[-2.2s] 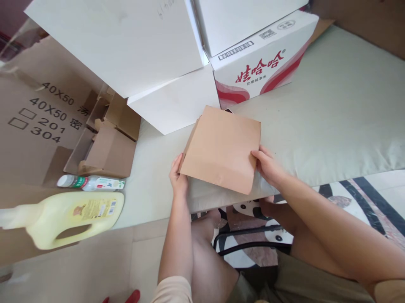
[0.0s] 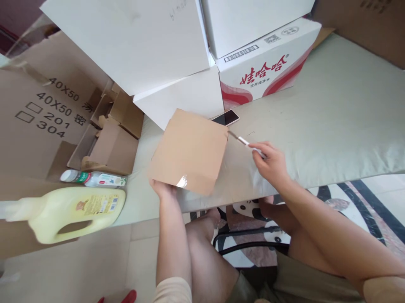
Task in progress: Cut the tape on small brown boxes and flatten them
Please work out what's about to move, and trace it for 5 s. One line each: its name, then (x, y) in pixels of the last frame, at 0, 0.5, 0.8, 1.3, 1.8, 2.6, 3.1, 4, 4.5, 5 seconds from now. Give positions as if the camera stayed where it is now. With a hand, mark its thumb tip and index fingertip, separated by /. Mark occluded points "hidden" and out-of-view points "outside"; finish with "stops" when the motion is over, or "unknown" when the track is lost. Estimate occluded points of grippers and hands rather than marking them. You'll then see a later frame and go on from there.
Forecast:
small brown cardboard box with tabbed flaps: hidden (219, 150) (231, 149) (233, 167) (232, 167) (215, 124) (202, 142) (249, 164) (252, 164) (249, 167)
white utility knife: (247, 144) (258, 140) (257, 140) (257, 139) (257, 139) (257, 139) (258, 142) (239, 153) (238, 156) (242, 160)
right hand: (255, 151)/(247, 147) (254, 148)/(249, 147) (253, 148)/(249, 140) (253, 157)/(246, 149) (250, 155)/(248, 154) (273, 135)/(260, 136) (266, 149)/(264, 140) (249, 159)/(242, 150) (248, 169)/(239, 155) (254, 173)/(243, 159)

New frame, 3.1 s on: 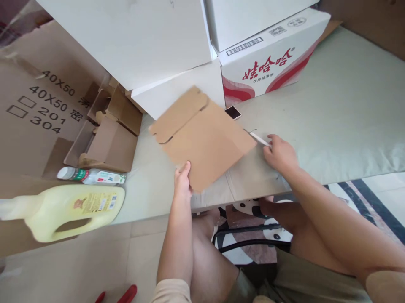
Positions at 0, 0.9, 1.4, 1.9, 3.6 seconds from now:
small brown cardboard box with tabbed flaps: (202, 139) (251, 162) (254, 161) (251, 165) (232, 160)
white utility knife: (260, 140) (241, 151) (239, 154) (243, 158) (262, 141)
left hand: (192, 160)/(192, 162) (230, 168)/(223, 172) (231, 169)/(224, 176) (227, 167)/(218, 175) (208, 164)/(206, 157)
right hand: (268, 146)/(266, 138) (252, 157)/(244, 147) (250, 167)/(240, 152) (256, 171)/(245, 157) (254, 161)/(253, 155)

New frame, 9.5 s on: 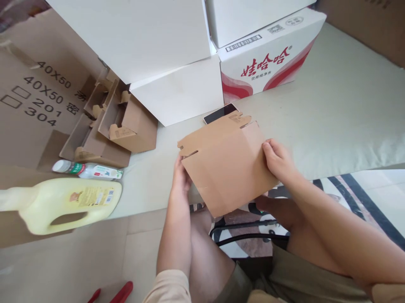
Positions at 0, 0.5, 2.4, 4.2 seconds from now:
small brown cardboard box with tabbed flaps: (227, 162) (230, 172) (224, 166) hidden
right hand: (260, 142)/(263, 153) (262, 146)/(263, 154) (254, 152)/(253, 149) unknown

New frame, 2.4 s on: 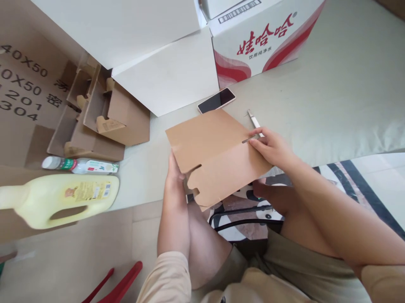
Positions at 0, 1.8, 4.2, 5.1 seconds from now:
small brown cardboard box with tabbed flaps: (218, 157) hidden outside (284, 123)
left hand: (177, 142)/(188, 148) (191, 144)/(198, 147) (232, 130)/(235, 135) (249, 141)/(251, 138)

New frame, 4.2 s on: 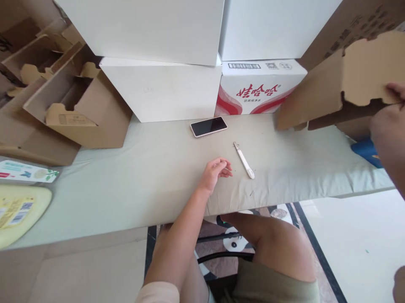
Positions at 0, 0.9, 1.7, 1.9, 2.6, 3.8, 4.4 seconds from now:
small brown cardboard box with tabbed flaps: (345, 84) (267, 162) (355, 101) (303, 92) stops
small brown taped cardboard box: (81, 103) (81, 103) (81, 103) (81, 103) (81, 103) (210, 171) (210, 169)
left hand: (229, 161)/(230, 166) (243, 176)/(244, 172) (251, 171)/(254, 176) (250, 169)/(253, 174) (171, 167)/(171, 175) (143, 181)/(168, 175) (181, 155)/(184, 152)
right hand: (389, 102)/(385, 85) (305, 199)/(309, 184) (349, 127)/(360, 126) (317, 124)/(321, 124) (200, 149)/(197, 146) (235, 177)/(243, 158) (251, 180)/(249, 157)

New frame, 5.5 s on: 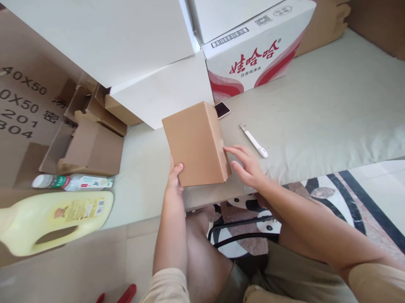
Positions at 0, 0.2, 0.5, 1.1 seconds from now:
white utility knife: (254, 141) (252, 138) (238, 142) (222, 148)
small brown taped cardboard box: (195, 144) (189, 141) (189, 142) (184, 140)
left hand: (182, 163)/(182, 154) (175, 162)/(178, 157) (172, 165)/(174, 158) (165, 166)/(169, 157)
right hand: (234, 158)/(226, 146) (250, 147)/(254, 140) (244, 150)/(240, 154) (227, 158)/(220, 153)

